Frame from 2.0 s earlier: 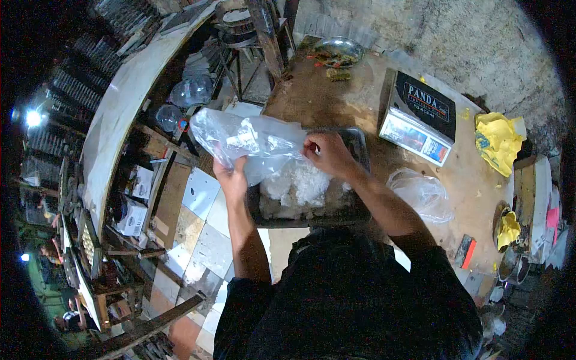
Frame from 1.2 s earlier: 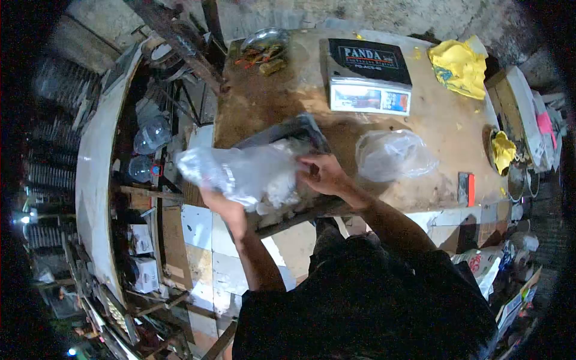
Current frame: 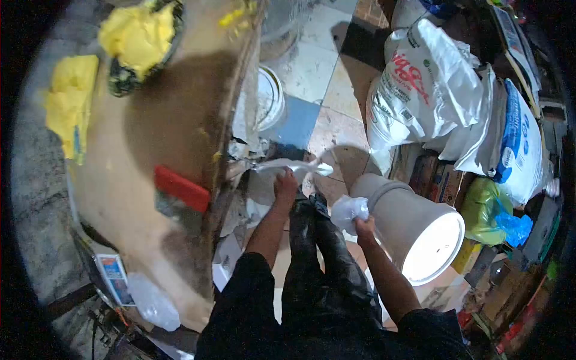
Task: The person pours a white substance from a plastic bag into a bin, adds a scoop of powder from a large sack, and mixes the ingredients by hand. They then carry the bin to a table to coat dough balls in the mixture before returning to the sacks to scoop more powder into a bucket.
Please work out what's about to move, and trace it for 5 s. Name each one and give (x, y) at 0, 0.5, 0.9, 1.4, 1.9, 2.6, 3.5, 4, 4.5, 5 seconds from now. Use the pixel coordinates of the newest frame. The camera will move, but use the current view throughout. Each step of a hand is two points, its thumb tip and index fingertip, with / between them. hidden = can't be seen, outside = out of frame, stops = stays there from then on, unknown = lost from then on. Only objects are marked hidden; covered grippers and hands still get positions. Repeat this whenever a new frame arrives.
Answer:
clear plastic bag: (348, 211) (303, 194) (288, 204) hidden hidden hidden hidden hidden hidden hidden
metal scoop: hidden hidden hidden hidden hidden hidden hidden hidden (398, 108) (449, 100)
large white sack with red lettering: (421, 88) (421, 88) (421, 88) (421, 88) (435, 81) (451, 83) (455, 73) (452, 74) (453, 88) (443, 101)
plain white woven sack: (279, 176) (281, 175) (285, 194) (283, 188) (274, 185) stops
left hand: (289, 176)/(288, 168) (275, 178)/(273, 169) (292, 230)/(289, 223) (295, 214)/(290, 199) (400, 70)/(382, 52) (442, 55)/(431, 46) (445, 38)/(436, 34) (441, 37)/(431, 35) (449, 55)/(436, 41) (384, 113)/(362, 94)
right hand: (357, 214)/(357, 210) (309, 187)/(306, 186) (287, 189)/(290, 184) (304, 170)/(301, 161) (434, 111)/(434, 98) (416, 106)/(415, 110) (413, 125)/(415, 128) (406, 127)/(408, 130) (403, 113)/(404, 116) (457, 120)/(453, 128)

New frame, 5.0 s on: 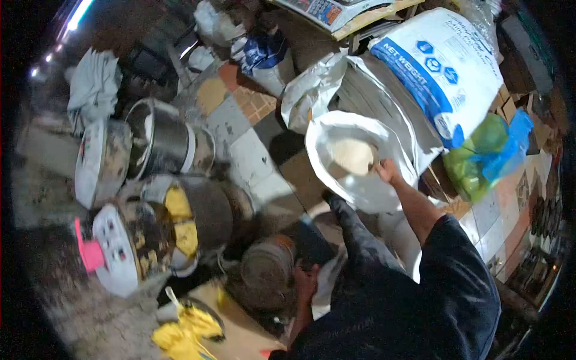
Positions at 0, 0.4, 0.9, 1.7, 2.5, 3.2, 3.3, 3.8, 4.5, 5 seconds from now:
metal scoop: (355, 157) (370, 174) (281, 328) outside outside outside outside (369, 161) (346, 166) (351, 167)
left hand: (317, 263)/(301, 257) (307, 317)/(296, 313) (342, 344)/(338, 342) (418, 330)/(420, 326) (419, 341)/(419, 337) outside/(377, 358) (365, 355)/(365, 352) (326, 299)/(317, 295) (339, 197)/(325, 195) (341, 199)/(323, 196)
right hand: (375, 165)/(380, 169) (395, 185)/(399, 190) (299, 329)/(313, 320) outside outside outside outside (383, 173)/(392, 174) (345, 172)/(350, 172) (349, 172)/(353, 173)

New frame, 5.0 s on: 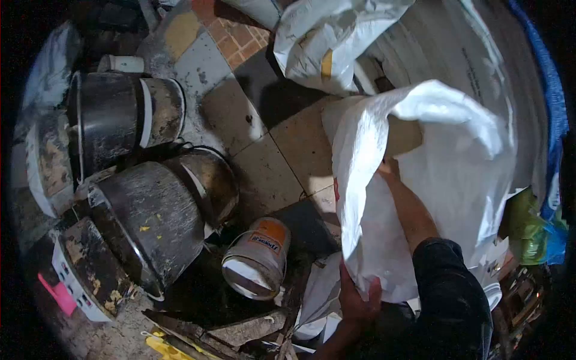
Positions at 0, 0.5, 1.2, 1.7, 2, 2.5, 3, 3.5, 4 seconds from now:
metal scoop: (386, 160) (412, 190) outside outside outside outside outside outside outside
large white sack with red lettering: (419, 189) (425, 233) stops
left hand: (379, 277)/(344, 257) (382, 325)/(346, 304) (364, 354)/(360, 351) (396, 351)/(398, 349) (417, 333)/(420, 328) (415, 338)/(419, 332) (419, 340)/(421, 335) (414, 346)/(415, 343) (377, 354)/(377, 352)
right hand: (375, 157)/(380, 158) (437, 207)/(435, 215) outside outside outside outside outside outside outside

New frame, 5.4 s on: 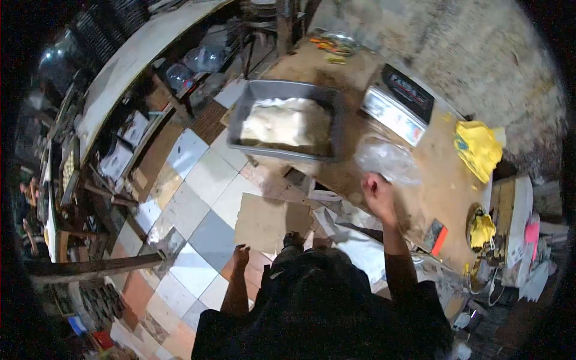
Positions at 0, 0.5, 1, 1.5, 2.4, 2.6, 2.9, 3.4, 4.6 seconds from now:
gray plastic bin: (286, 121) (282, 123) (278, 123) stops
left hand: (247, 244)/(245, 242) (246, 141)/(234, 142) (233, 123)/(222, 118) (232, 121)/(221, 115) (233, 121)/(222, 116) (234, 123)/(222, 118) (233, 122)/(222, 117) (234, 123)/(222, 118) (233, 118)/(222, 113)
right hand: (373, 181)/(372, 173) (337, 139)/(340, 143) (294, 133)/(294, 112) (304, 134)/(294, 122) (281, 118)/(275, 102) (279, 123)/(269, 114) (270, 114)/(260, 108) (267, 123)/(260, 115) (261, 121)/(248, 116)

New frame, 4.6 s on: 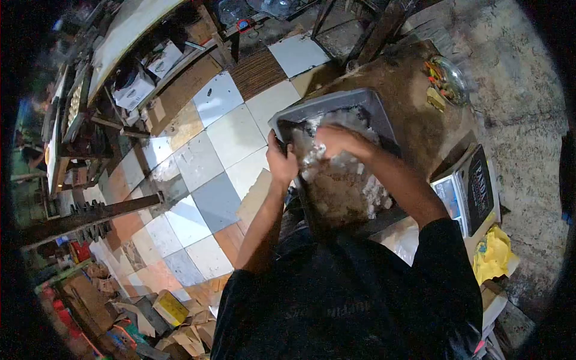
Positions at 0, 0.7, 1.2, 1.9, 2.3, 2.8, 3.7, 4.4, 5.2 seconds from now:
left hand: (288, 144)/(275, 127) (288, 144)/(274, 127) (290, 142)/(276, 125) (290, 140)/(274, 123) (290, 140)/(277, 123) (289, 141)/(278, 123) (290, 140)/(277, 123) (289, 142)/(275, 123) (292, 160)/(276, 143)
right hand: (323, 162)/(308, 139) (328, 171)/(317, 158) (329, 163)/(314, 144) (335, 175)/(323, 161) (331, 180)/(322, 161) (331, 173)/(332, 167) (327, 174)/(330, 170) (341, 208)/(337, 201) (349, 189)/(339, 173)

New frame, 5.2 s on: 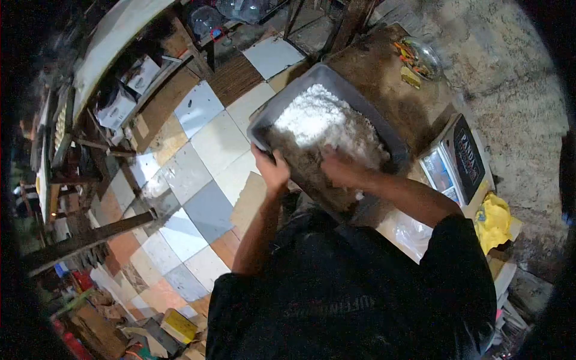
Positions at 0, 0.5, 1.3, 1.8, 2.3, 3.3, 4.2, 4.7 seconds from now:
gray plastic bin: (328, 142) (333, 149) (339, 162) stops
left hand: (276, 149)/(258, 134) (258, 162)/(244, 155) (278, 154)/(275, 156) stops
right hand: (336, 171)/(324, 157) (307, 156)/(300, 139) (305, 151)/(299, 132) (294, 156)/(294, 141) (317, 163)/(312, 140) (316, 134)/(329, 124) (349, 151)/(350, 127) (322, 152)/(323, 129)

